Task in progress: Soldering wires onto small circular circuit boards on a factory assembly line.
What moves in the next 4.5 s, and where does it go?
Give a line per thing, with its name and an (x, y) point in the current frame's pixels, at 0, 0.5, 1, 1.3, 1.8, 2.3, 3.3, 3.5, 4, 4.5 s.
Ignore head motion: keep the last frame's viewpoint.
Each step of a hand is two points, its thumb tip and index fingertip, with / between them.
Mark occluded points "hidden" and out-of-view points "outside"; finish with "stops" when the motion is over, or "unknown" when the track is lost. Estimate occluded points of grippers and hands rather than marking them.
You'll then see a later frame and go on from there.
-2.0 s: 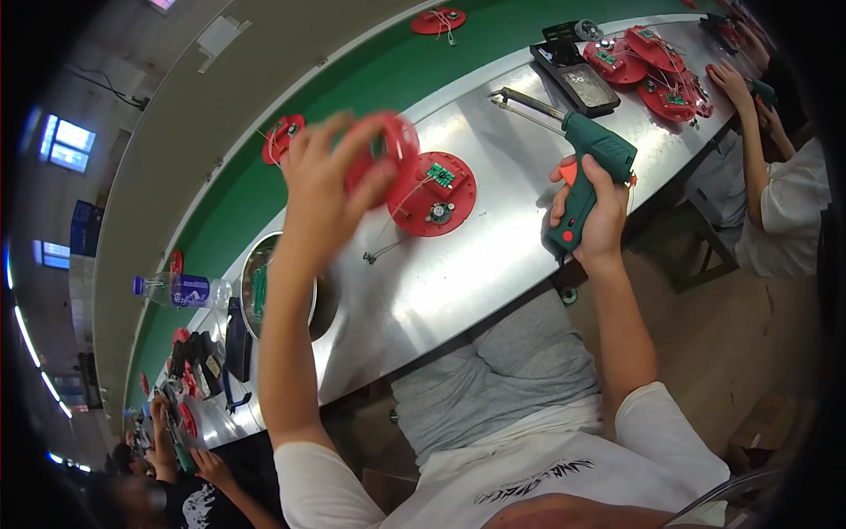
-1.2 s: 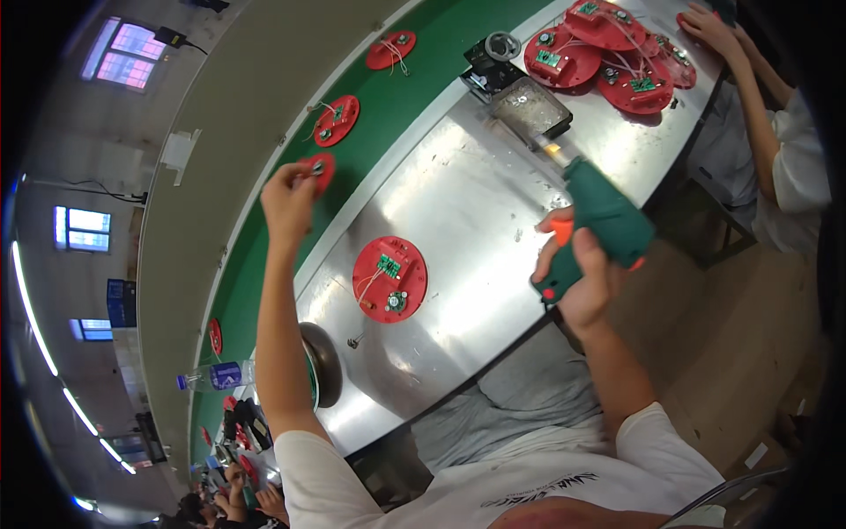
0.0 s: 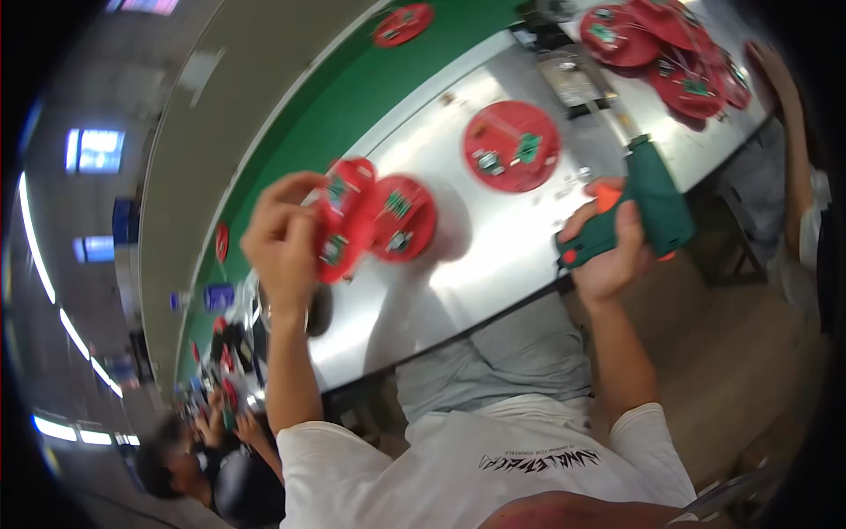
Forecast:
green soldering gun: (648, 205) (520, 240) (517, 218) (530, 210) (511, 216) (515, 225) (512, 327) (510, 328) (527, 313) (516, 306)
red disc with circuit board: (341, 218) (402, 215) stops
short green wire: hidden hidden hidden (250, 271) (279, 273) (262, 271) (389, 295) stops
left hand: (304, 210)/(314, 217) (293, 281)/(289, 271) (283, 277)/(283, 273) (255, 284)/(256, 275) (270, 276)/(268, 261) (263, 274)/(260, 268) (387, 307)/(379, 299) stops
right hand: (634, 201)/(603, 183) (501, 251)/(487, 226) (509, 226)/(495, 215) (522, 216)/(503, 206) (501, 227)/(491, 214) (501, 246)/(489, 218) (503, 351)/(494, 329) (499, 355)/(494, 329) (514, 346)/(509, 321) (506, 336)/(494, 293)

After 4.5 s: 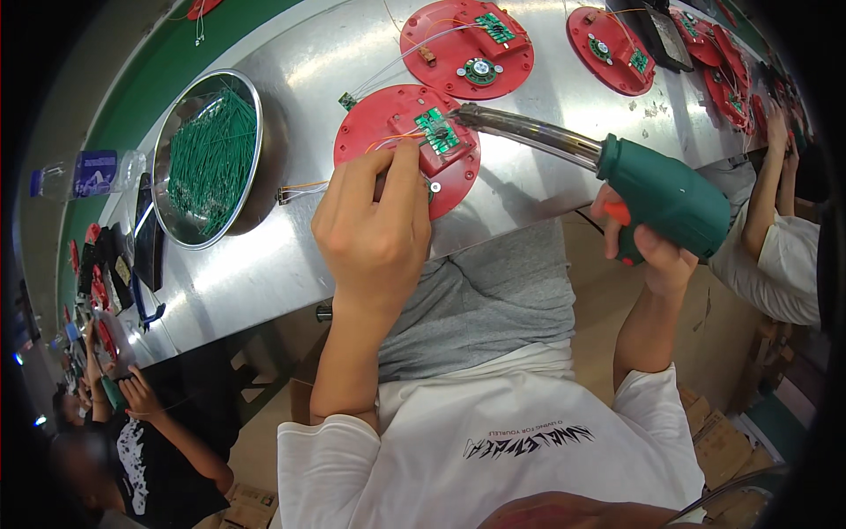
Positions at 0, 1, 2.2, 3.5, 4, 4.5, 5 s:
green soldering gun: (658, 196) (637, 191) (685, 126) (690, 118) (690, 111) (690, 111) hidden
red disc with circuit board: (406, 145) (406, 145) (420, 171) outside stops
red disc with circuit board: (204, 7) (204, 7) (204, 7) outside (391, 171) stops
left hand: (412, 167)/(413, 141) (413, 166)/(410, 144) (430, 199)/(428, 137) outside (197, 101)/(188, 113) (214, 103)/(213, 99) (165, 105)/(169, 95)
right hand: (628, 231)/(619, 176) (621, 233)/(602, 169) (681, 133)/(648, 112) (684, 125)/(656, 108) (683, 114)/(655, 101) (683, 117)/(655, 104) unknown

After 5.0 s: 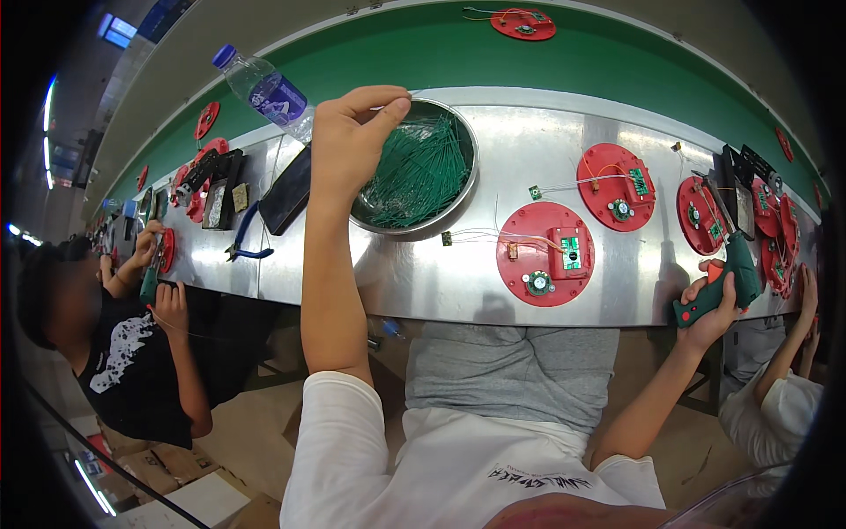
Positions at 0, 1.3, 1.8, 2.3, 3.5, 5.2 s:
green soldering gun: hidden (658, 343) (672, 332) (696, 333) (661, 349) (722, 269)
short green wire: (414, 95) (552, 259) (551, 256) (551, 258) (553, 256) hidden
left hand: (404, 102)/(405, 95) (538, 268)/(539, 262) (539, 267)/(539, 262) (541, 270)/(541, 262) (538, 274)/(545, 258) (528, 269)/(529, 261)

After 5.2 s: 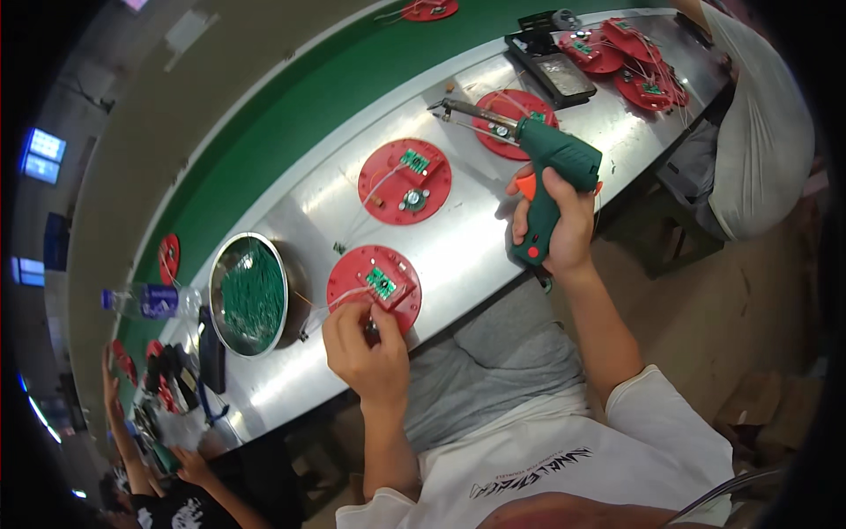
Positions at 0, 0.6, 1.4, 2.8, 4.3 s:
green soldering gun: (558, 156) (583, 162) (580, 162) (600, 160) (512, 278)
red disc with circuit board: (374, 291) (367, 271) (342, 156) (437, 61) (437, 61)
left hand: (374, 309)/(366, 305) (394, 293)/(358, 252) (366, 190)/(364, 149) (250, 243)/(246, 239) (349, 308)/(344, 303)
right hand: (549, 170)/(525, 164) (570, 170)/(548, 166) (568, 167)/(545, 160) (597, 167)/(560, 162) (501, 316)/(490, 290)

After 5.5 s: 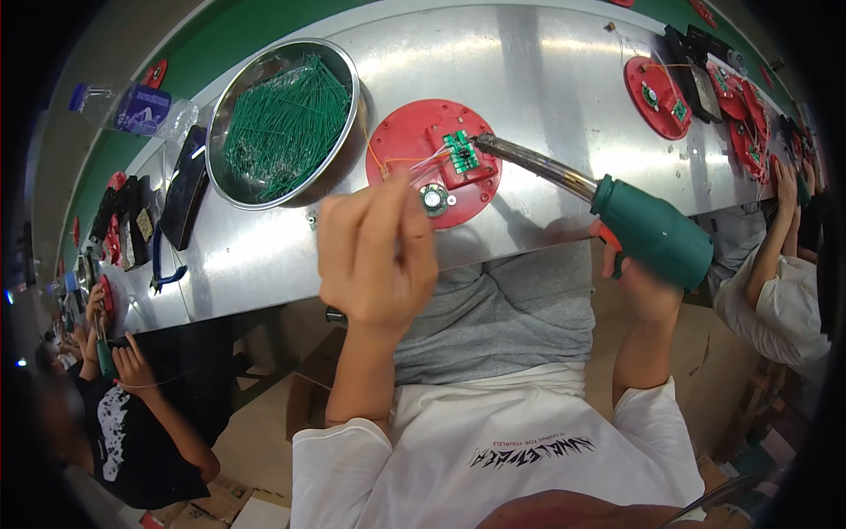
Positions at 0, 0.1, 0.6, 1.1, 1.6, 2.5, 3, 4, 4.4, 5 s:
green soldering gun: (650, 231) (650, 234) (635, 236) (636, 216) (700, 176) (708, 166) (719, 188) (714, 190) (716, 182) (714, 172)
red disc with circuit board: (434, 161) (434, 161) (434, 161) (434, 161) (434, 161) (434, 161) (481, 140) outside stops
red disc with circuit board: outside outside outside outside outside outside outside outside (472, 127) (427, 160)
short green wire: (418, 172) (445, 160) (449, 162) (449, 158) (449, 161) hidden hidden hidden hidden hidden
left hand: (398, 187)/(398, 170) (436, 186)/(434, 167) (436, 177)/(440, 162) (440, 178)/(442, 162) (439, 180)/(441, 163) (431, 176)/(424, 156) (462, 167)/(505, 98) outside (467, 115)/(513, 79) (304, 106)/(299, 100)
right hand: (620, 265)/(611, 205) (619, 266)/(612, 209) (607, 269)/(603, 212) (621, 253)/(609, 203) (690, 203)/(666, 149) (702, 178)/(673, 152) (712, 191)/(688, 162) (708, 188)/(690, 164) (708, 183)/(684, 158) (706, 175)/(684, 154)

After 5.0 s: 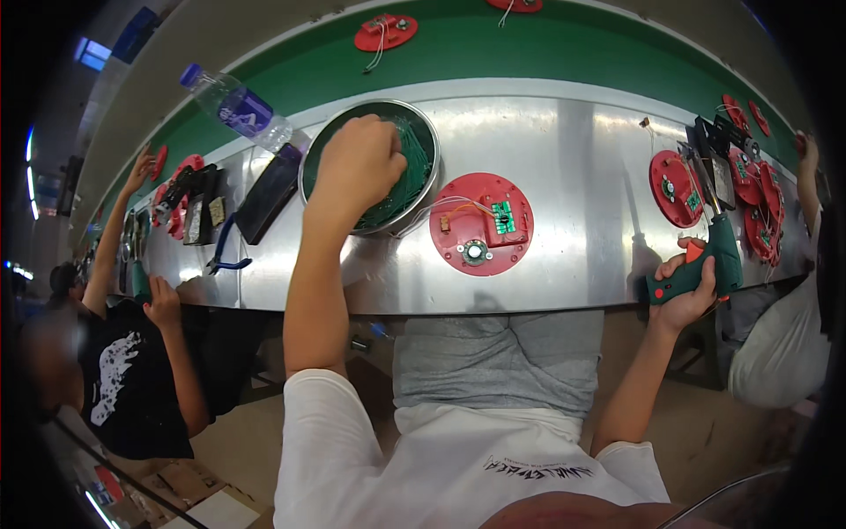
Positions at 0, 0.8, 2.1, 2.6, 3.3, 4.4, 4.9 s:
green soldering gun: (719, 257) (721, 256) (719, 258) (719, 256) (718, 255) (709, 266) (705, 269)
red disc with circuit board: (385, 33) (385, 33) (385, 33) (385, 33) (385, 33) (385, 33) (570, 34)
short green wire: hidden hidden hidden hidden (355, 128) (418, 42) hidden
left hand: (394, 158)/(390, 151) (363, 116)/(367, 106) (365, 168)/(372, 157) (351, 183)/(360, 170) (347, 135)/(347, 126) (402, 45)/(411, 38) (575, 16)/(548, 16)
right hand: (711, 259)/(695, 241) (713, 261)/(695, 241) (711, 260)/(695, 242) (710, 259)/(694, 240) (709, 260)/(695, 240) (695, 268)/(690, 245) (692, 269)/(687, 249)

